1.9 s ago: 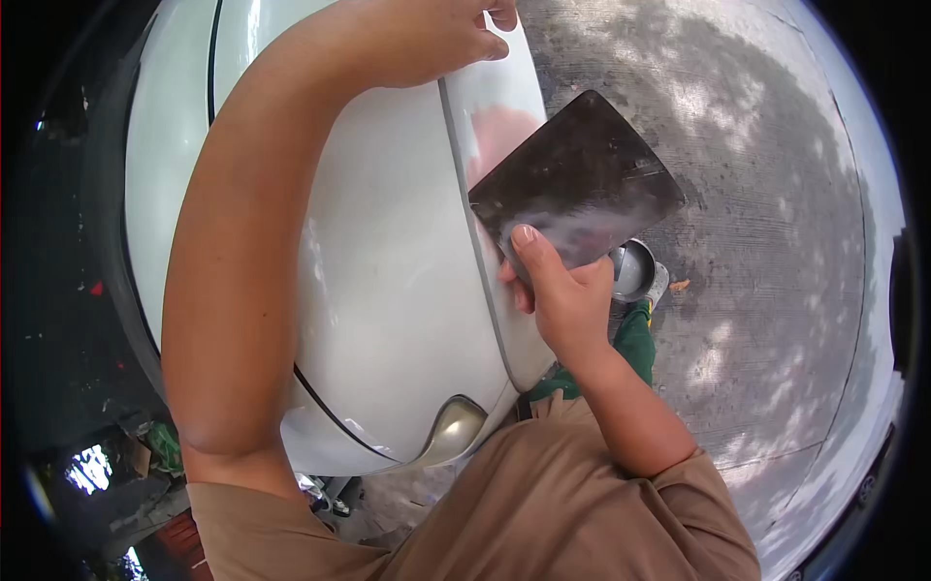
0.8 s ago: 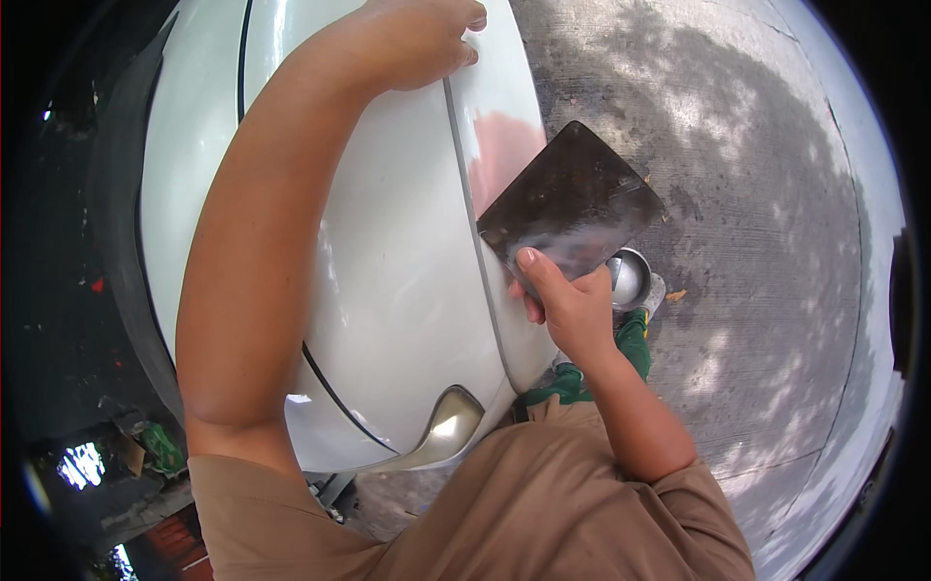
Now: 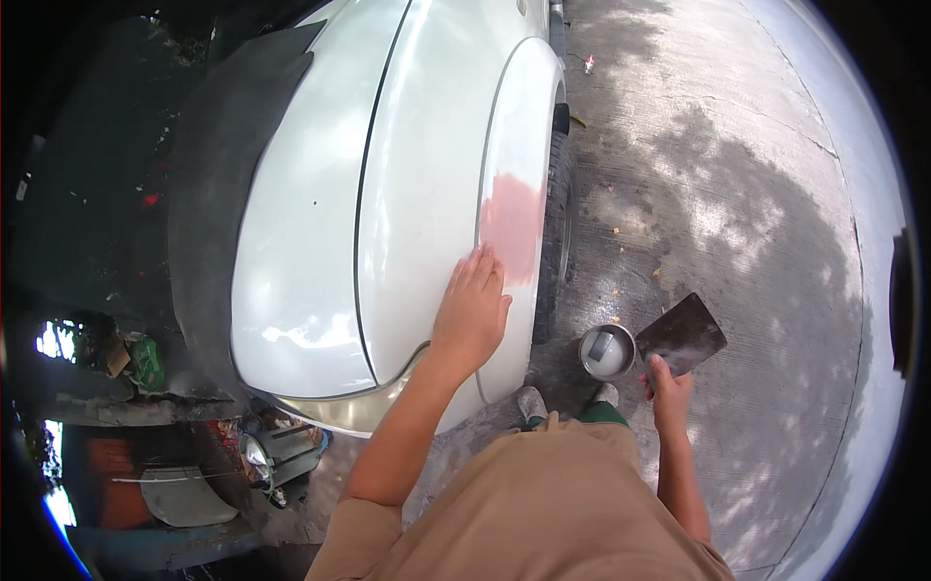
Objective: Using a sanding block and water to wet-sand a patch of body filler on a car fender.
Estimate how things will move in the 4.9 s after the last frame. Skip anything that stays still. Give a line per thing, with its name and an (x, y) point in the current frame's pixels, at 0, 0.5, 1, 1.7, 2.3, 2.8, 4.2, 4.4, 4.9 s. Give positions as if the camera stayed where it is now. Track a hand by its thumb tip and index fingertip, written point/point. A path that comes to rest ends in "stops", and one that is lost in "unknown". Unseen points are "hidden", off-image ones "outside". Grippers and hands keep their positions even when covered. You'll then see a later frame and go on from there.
dark rectangular metal putty spreader: (681, 336) (702, 324) (623, 271) (520, 217) (520, 212) (598, 263) (669, 260) (672, 231) (673, 230)
left hand: (503, 297)/(495, 258) (489, 260)/(467, 238) (480, 275)/(473, 268) (494, 328)/(483, 312) (494, 336)/(484, 317) (525, 324)/(487, 284) (639, 268)/(639, 273) (638, 247)/(643, 259) (604, 275)/(605, 283)
right hand: (655, 357)/(651, 363) (682, 349)/(677, 362) (605, 303)/(596, 317) (503, 254)/(502, 268) (504, 251)/(504, 267) (583, 292)/(581, 306) (666, 278)/(663, 287) (665, 249)/(661, 259) (669, 232)/(677, 234)

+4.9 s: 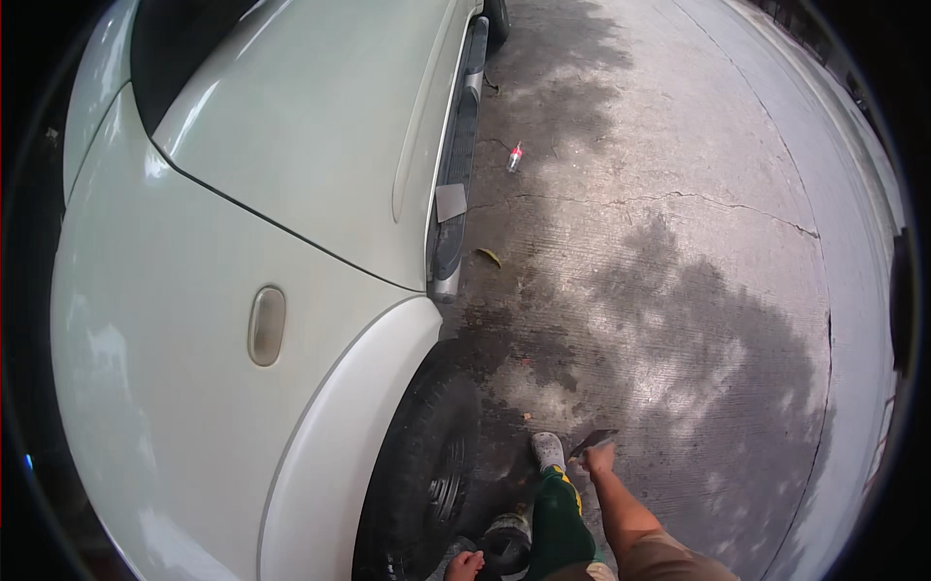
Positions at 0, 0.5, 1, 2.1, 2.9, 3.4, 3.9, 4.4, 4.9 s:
dark rectangular metal putty spreader: (594, 442) (468, 238) hidden hidden hidden hidden hidden hidden hidden
dark gray sanding block: (497, 545) (497, 545) (497, 545) (497, 545) (515, 562) (525, 580) stops
folded black sandpaper: hidden hidden hidden hidden (494, 544) (511, 531) (511, 531) (505, 558) (507, 564)
left hand: (480, 553)/(484, 552) (506, 560)/(508, 561) (508, 569)/(508, 572) (483, 560)/(482, 557) (496, 548)/(497, 541) (494, 536)/(491, 525) (494, 540)/(488, 536) (506, 558)/(500, 544) (500, 573)/(497, 554)
right hand: (587, 448)/(599, 443) (470, 244)/(476, 239) (527, 435)/(526, 435) (499, 569)/(510, 563) (510, 558)/(511, 554) (521, 578)/(523, 571) (521, 571)/(521, 567) (522, 572)/(521, 568) (516, 572)/(513, 566)

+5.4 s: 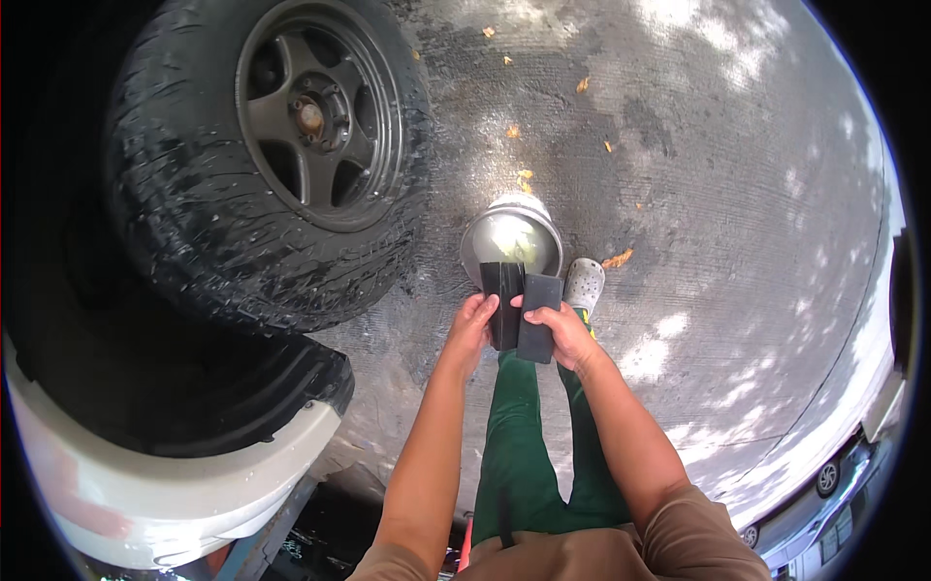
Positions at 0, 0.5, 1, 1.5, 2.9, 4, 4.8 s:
dark gray sanding block: (538, 317) (530, 443) (455, 545) (420, 567) outside outside outside
folded black sandpaper: (502, 302) (475, 433) (428, 532) (395, 555) outside outside outside
left hand: (495, 295)/(501, 294) (470, 432)/(464, 412) (433, 531)/(410, 514) (414, 559)/(393, 550) outside/(357, 570) outside/(358, 580) outside
right hand: (529, 314)/(515, 301) (517, 441)/(500, 422) (434, 551)/(425, 539) (392, 575)/(389, 566) outside outside outside

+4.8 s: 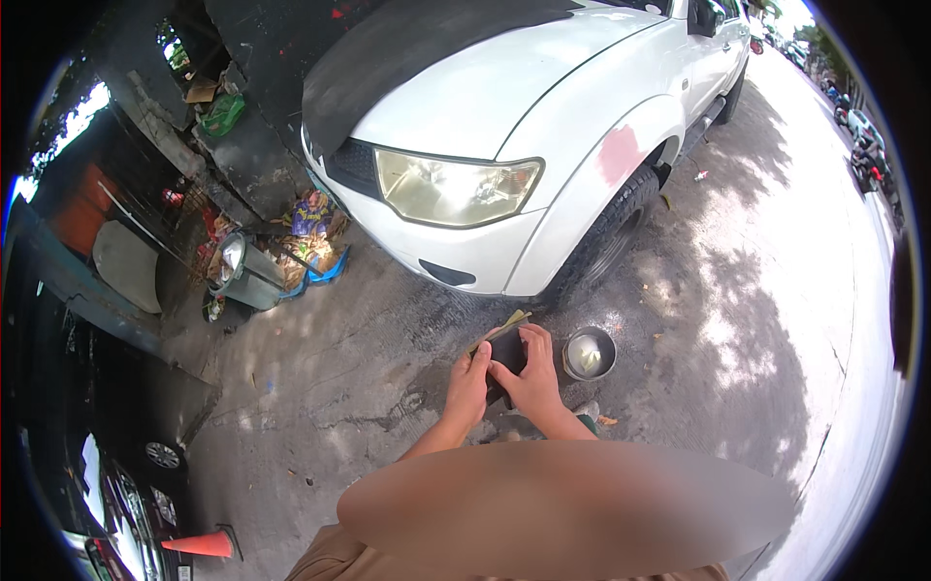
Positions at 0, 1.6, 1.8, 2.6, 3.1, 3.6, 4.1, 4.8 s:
dark gray sanding block: (511, 359) hidden hidden (613, 209) (621, 177) (643, 158) (625, 175) (637, 168)
folded black sandpaper: (499, 346) (563, 374) (567, 382) (613, 207) (620, 176) (642, 156) (624, 172) (636, 166)
left hand: (486, 343)/(500, 335) (567, 367)/(565, 371) (583, 356)/(578, 362) (608, 156)/(625, 144) (632, 137)/(648, 134) (634, 140)/(649, 141) stops
right hand: (490, 368)/(518, 334) (579, 369)/(572, 374) (580, 371)/(571, 376) (619, 204)/(621, 202) (611, 181)/(626, 172) (634, 163)/(645, 156) (626, 165)/(631, 168) (640, 157)/(645, 166)

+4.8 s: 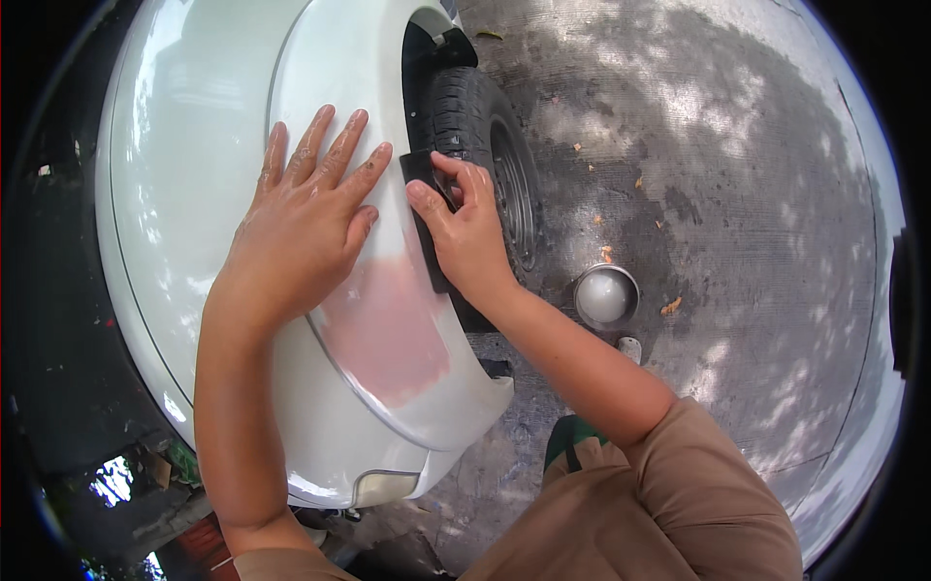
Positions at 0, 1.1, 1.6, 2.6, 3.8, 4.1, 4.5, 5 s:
dark gray sanding block: (429, 215) (415, 197) (415, 239) (430, 306) (442, 267) (439, 264) (422, 266) (436, 315)
folded black sandpaper: (425, 215) (411, 199) (415, 244) (432, 308) (443, 273) (444, 272) (428, 267) (440, 319)
left hand: (362, 206)/(387, 144) (351, 202)/(373, 130) (342, 211)/(367, 142) (350, 202)/(372, 140) (332, 202)/(367, 140) (327, 205)/(356, 144) (335, 202)/(359, 143) (340, 194)/(374, 136)
right hand: (408, 200)/(432, 170) (413, 219)/(408, 173) (416, 274)/(411, 221) (429, 345)/(426, 292) (438, 296)/(433, 251) (437, 297)/(433, 250) (423, 306)/(418, 257) (434, 343)/(422, 297)

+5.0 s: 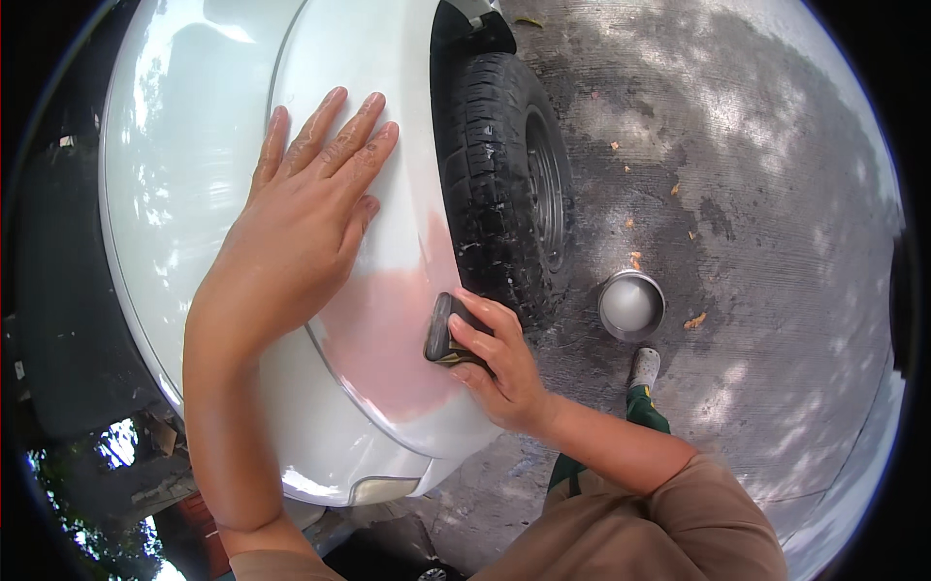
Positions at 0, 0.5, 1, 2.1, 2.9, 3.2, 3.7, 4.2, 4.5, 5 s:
dark gray sanding block: (454, 331) (491, 378) (482, 400) (431, 243) (452, 253) (481, 377) (460, 283) (441, 258) (451, 352) (412, 268)
folded black sandpaper: (458, 336) (493, 382) (484, 404) (436, 256) (454, 265) (485, 379) (462, 292) (442, 266) (453, 357) (414, 277)
left hand: (355, 190)/(396, 125) (344, 158)/(393, 87) (355, 163)/(394, 96) (380, 171)/(407, 106) (342, 176)/(389, 106) (332, 184)/(380, 112) (335, 179)/(392, 105) (339, 171)/(385, 103) (307, 150)/(371, 72) (325, 144)/(378, 66)
right hand: (449, 359)/(440, 312) (494, 405)/(490, 369) (478, 413)/(473, 384) (440, 279)/(421, 224) (465, 305)/(439, 264) (487, 392)/(461, 384) (447, 315)/(457, 252) (433, 291)/(434, 225) (449, 384)/(434, 345) (421, 308)/(396, 259)

